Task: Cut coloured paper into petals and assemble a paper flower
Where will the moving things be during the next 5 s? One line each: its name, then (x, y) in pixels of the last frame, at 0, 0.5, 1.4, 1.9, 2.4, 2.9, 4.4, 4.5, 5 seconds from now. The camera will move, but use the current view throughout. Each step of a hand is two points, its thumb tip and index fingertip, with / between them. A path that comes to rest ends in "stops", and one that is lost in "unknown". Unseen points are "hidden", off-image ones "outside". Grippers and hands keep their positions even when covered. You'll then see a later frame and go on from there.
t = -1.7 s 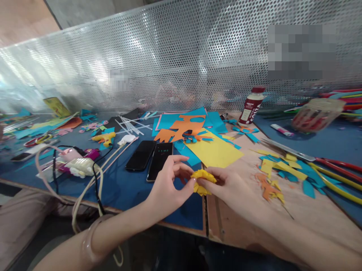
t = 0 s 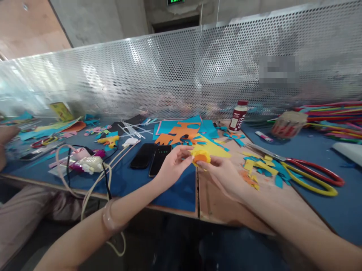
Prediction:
yellow paper flower with orange centre: (200, 157) (212, 145) (214, 144) (214, 145) (214, 146) (215, 145) (215, 151) stops
left hand: (196, 158)/(194, 150) (209, 147)/(207, 143) (211, 146)/(207, 139) (211, 145)/(206, 140) (214, 148)/(210, 142) (216, 150)/(209, 143) (214, 151)/(213, 145) (214, 151)/(213, 146) (214, 149)/(210, 139)
right hand: (199, 161)/(195, 158) (212, 152)/(207, 148) (216, 149)/(215, 147) (217, 147)/(219, 149) (218, 145)/(217, 144) (218, 146)/(219, 144) (217, 151)/(215, 149) stops

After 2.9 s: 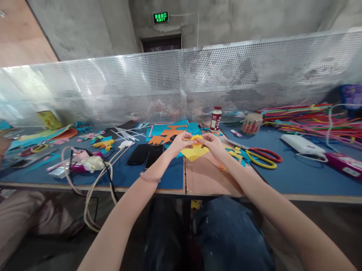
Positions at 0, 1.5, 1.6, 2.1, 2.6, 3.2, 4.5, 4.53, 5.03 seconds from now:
yellow paper flower with orange centre: (196, 139) (196, 143) (196, 143) (196, 143) (192, 140) (195, 142) (195, 143) (195, 143) (189, 141)
right hand: (198, 139)/(200, 139) (197, 143)/(197, 143) (197, 143)/(198, 143) (198, 142)/(198, 143) (195, 146)/(191, 142) (197, 140)/(197, 142) (197, 142)/(197, 145) (197, 142)/(197, 146) (193, 148)/(189, 148)

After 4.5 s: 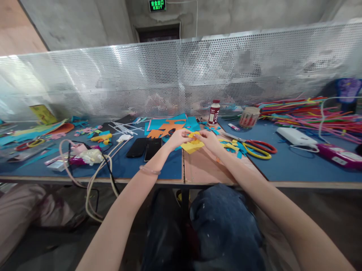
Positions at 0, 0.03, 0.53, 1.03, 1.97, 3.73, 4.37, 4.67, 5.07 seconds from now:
yellow paper flower with orange centre: (194, 136) (194, 136) (188, 135) (182, 133) (183, 134) (151, 123) (161, 126) (167, 130) (169, 132)
orange paper sheet with cut-outs: (165, 129) (165, 129) (165, 129) (165, 129) (165, 129) (166, 126) (175, 119) (186, 122) (190, 128)
right hand: (195, 135)/(195, 138) (195, 135)/(196, 139) (191, 141)/(188, 141) (193, 154)/(192, 147) (215, 146)/(211, 138) (172, 117)/(173, 116) (188, 108)/(186, 105) (202, 121)/(199, 118) (204, 126)/(203, 123)

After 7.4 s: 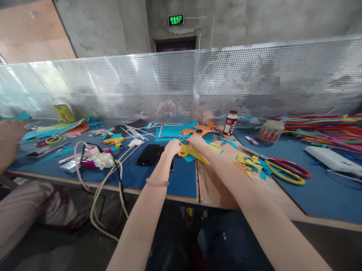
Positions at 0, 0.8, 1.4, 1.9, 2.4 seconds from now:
yellow paper flower with orange centre: (183, 151) (184, 150) (177, 144) (182, 145) (185, 155)
yellow paper sheet: (199, 154) (198, 149) (210, 145) (211, 148) (212, 150)
blue paper sheet with a round hole: (189, 159) (189, 159) (189, 159) (212, 124) (229, 103)
left hand: (180, 147)/(182, 146) (187, 154)/(184, 149) (177, 139)/(173, 136) (182, 141)/(181, 141) (183, 129)/(189, 139)
right hand: (190, 141)/(188, 141) (199, 158)/(193, 150) (197, 155)/(194, 155) (227, 121)/(226, 121) (233, 122)/(237, 120)

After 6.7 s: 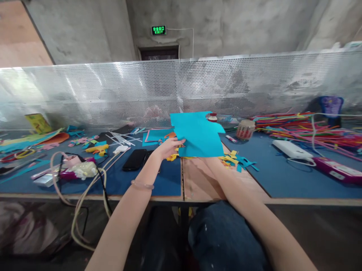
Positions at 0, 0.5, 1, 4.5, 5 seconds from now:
blue paper sheet with a round hole: (198, 135) (187, 123) (180, 131) (166, 109) (161, 108)
scissors with red and yellow handles: hidden hidden (184, 157) (193, 147) (193, 146)
left hand: (186, 141)/(186, 141) (180, 139)/(182, 141) (176, 135)/(181, 145) (162, 123)/(161, 128) (157, 122)/(158, 127)

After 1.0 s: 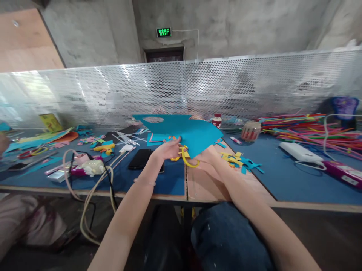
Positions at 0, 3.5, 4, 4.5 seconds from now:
blue paper sheet with a round hole: (184, 132) (171, 110) (166, 109) (168, 108)
scissors with red and yellow handles: (187, 157) (196, 148) stops
left hand: (180, 136)/(185, 146) (166, 123)/(166, 128) (162, 122)/(162, 127) (163, 122)/(163, 128)

